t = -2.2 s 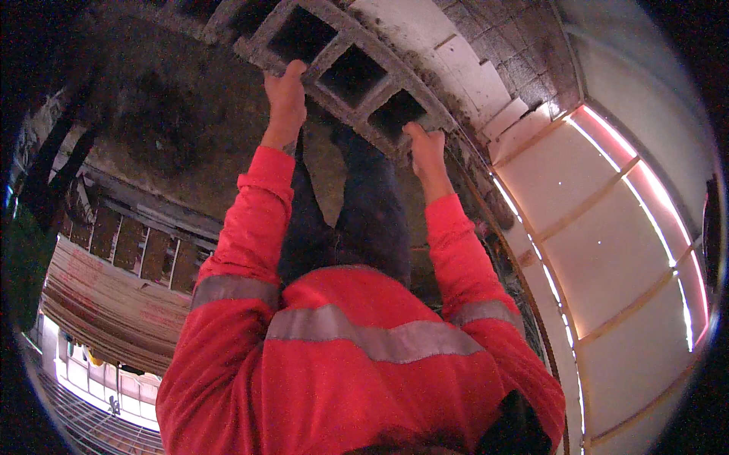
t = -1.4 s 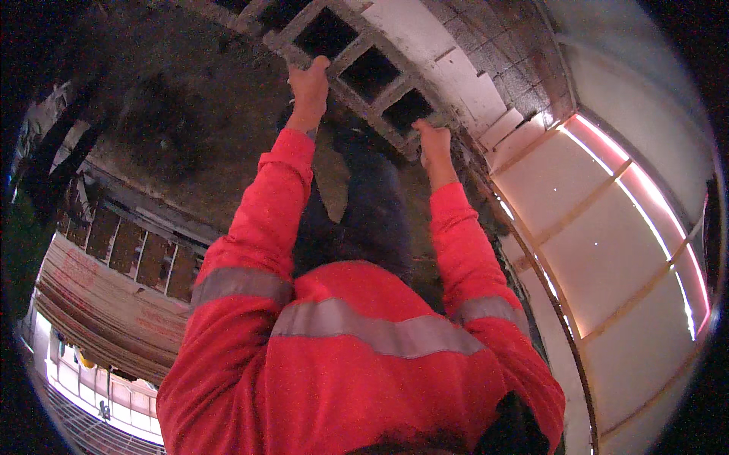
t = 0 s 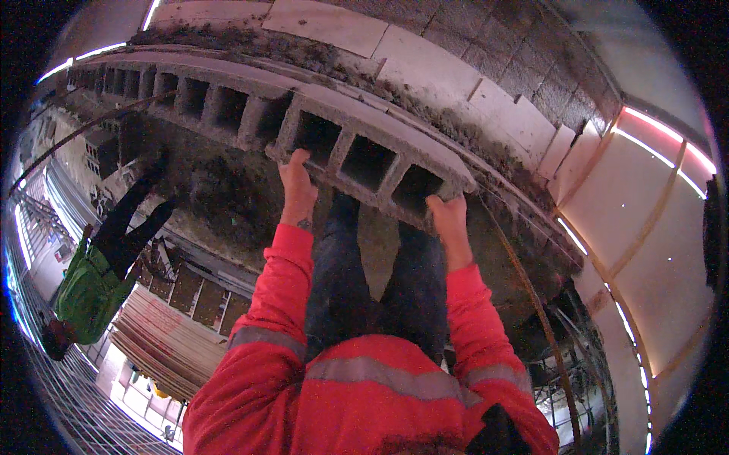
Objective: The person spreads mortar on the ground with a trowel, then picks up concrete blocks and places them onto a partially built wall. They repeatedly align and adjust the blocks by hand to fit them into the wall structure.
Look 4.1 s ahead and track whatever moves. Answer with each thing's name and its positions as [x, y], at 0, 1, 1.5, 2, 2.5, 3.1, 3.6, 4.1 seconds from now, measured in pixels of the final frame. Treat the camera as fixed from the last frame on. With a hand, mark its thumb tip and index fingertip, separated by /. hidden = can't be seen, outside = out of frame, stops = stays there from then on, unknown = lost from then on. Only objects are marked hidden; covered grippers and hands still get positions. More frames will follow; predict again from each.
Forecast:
left hand: [306, 151]/[305, 149] [301, 147]/[298, 145] [313, 146]/[310, 146] [311, 142]/[304, 136] [303, 143]/[295, 134] [313, 145]/[293, 124] [317, 265]/[303, 261] [281, 283]/[278, 280]
right hand: [430, 197]/[440, 182] [432, 192]/[438, 194] [435, 186]/[441, 195] [433, 189]/[438, 189] [430, 187]/[435, 194] [436, 177]/[442, 178] [464, 263]/[480, 253] [438, 313]/[453, 304]

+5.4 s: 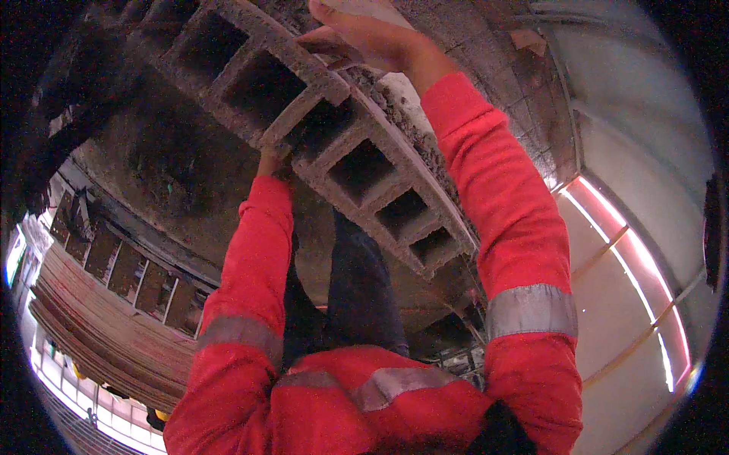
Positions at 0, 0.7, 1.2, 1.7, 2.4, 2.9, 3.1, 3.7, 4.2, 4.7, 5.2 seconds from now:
gray three-hole concrete block: hidden hidden hidden hidden hidden hidden [79, 202] [110, 180] [116, 231] [274, 309] outside
left hand: [253, 124]/[278, 114] [255, 125]/[281, 116] [221, 153]/[246, 129] [198, 270]/[191, 261] [84, 350]/[80, 335] [66, 363]/[62, 342] [88, 317]/[93, 293] [114, 271]/[126, 257] [127, 285]/[140, 274] [206, 352]/[220, 329] unknown
right hand: [303, 20]/[291, 38] [307, 1]/[303, 20] [225, 139]/[242, 141] [268, 190]/[275, 171] [182, 312]/[194, 303] [114, 379]/[113, 369] [102, 438]/[94, 429] [80, 354]/[70, 323] [160, 362]/[159, 345] [347, 391]/[356, 379] outside

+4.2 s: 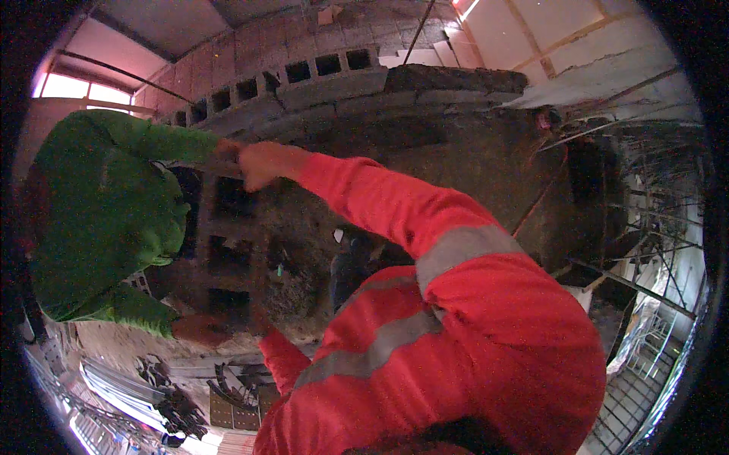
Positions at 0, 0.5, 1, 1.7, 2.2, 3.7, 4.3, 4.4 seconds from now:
gray three-hole concrete block: [231, 245] [366, 182] hidden hidden outside [464, 64] [455, 70] [456, 70]
left hand: [256, 285]/[267, 275] [302, 186]/[312, 181] unknown
right hand: [254, 182]/[252, 174] [451, 144]/[440, 130] unknown

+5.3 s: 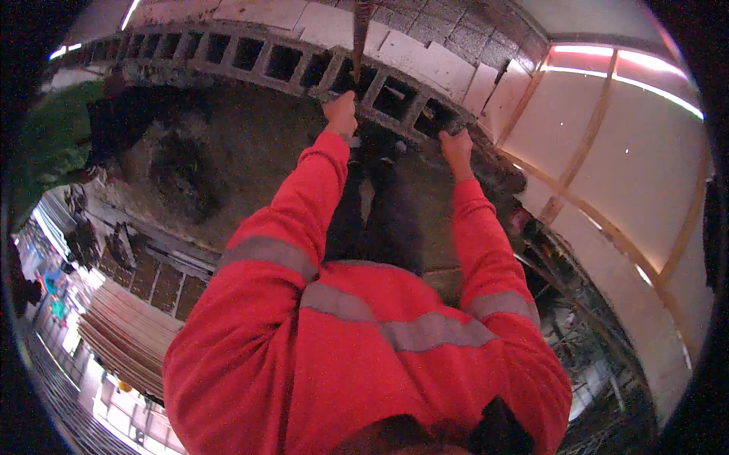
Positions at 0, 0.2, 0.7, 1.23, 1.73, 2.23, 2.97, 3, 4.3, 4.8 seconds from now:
gray three-hole concrete block: [393, 99] [409, 105] [394, 102] [404, 104] [400, 107] [400, 110] [394, 111] stops
left hand: [357, 103]/[345, 98] [369, 99]/[356, 96] [351, 113]/[354, 99] [360, 101]/[350, 99] [362, 106]/[354, 102] [360, 116]/[357, 102] [355, 113]/[345, 104] [354, 113]/[342, 106] [379, 111]/[367, 94] [380, 114]/[365, 93]
right hand: [444, 134]/[458, 132] [453, 140]/[468, 140] [443, 133]/[448, 134] [446, 140]/[450, 140] [446, 141]/[449, 138] [447, 142]/[452, 141] [440, 143]/[447, 145] [440, 142]/[447, 145] [437, 150]/[446, 140] [439, 149]/[450, 139]

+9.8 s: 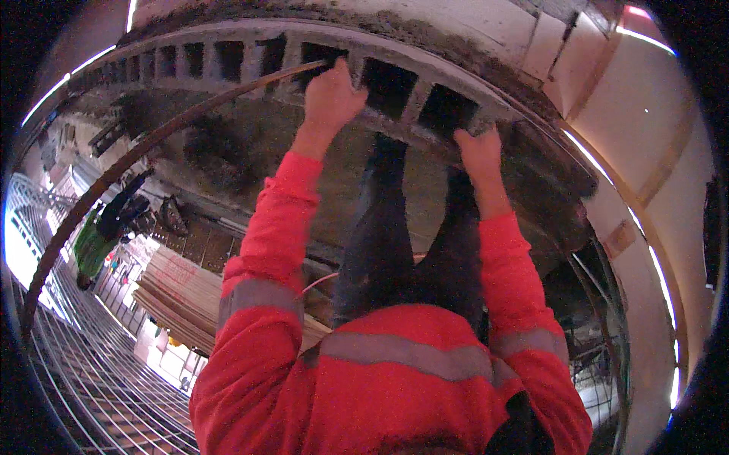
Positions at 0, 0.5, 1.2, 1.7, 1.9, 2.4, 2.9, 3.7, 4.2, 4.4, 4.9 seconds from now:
gray three-hole concrete block: [387, 89] [386, 89] [390, 89] [388, 82] [384, 85] [394, 71] [377, 89] [384, 94] stops
left hand: [363, 89]/[342, 71] [363, 87]/[341, 70] [364, 87]/[342, 70] [362, 82]/[327, 64] [357, 110]/[310, 117] [361, 71]/[323, 77] [350, 95]/[326, 82] [381, 228]/[363, 215] [329, 243]/[323, 235] [309, 268]/[307, 261] [319, 296]/[319, 292]
right hand: [456, 131]/[474, 119] [459, 131]/[472, 115] [457, 132]/[474, 120] [462, 112]/[474, 122] [462, 111]/[477, 114] [470, 99]/[472, 107] [465, 127]/[475, 116] [535, 248]/[536, 247] [526, 278]/[529, 275] [497, 279]/[504, 278] [433, 244]/[437, 235]

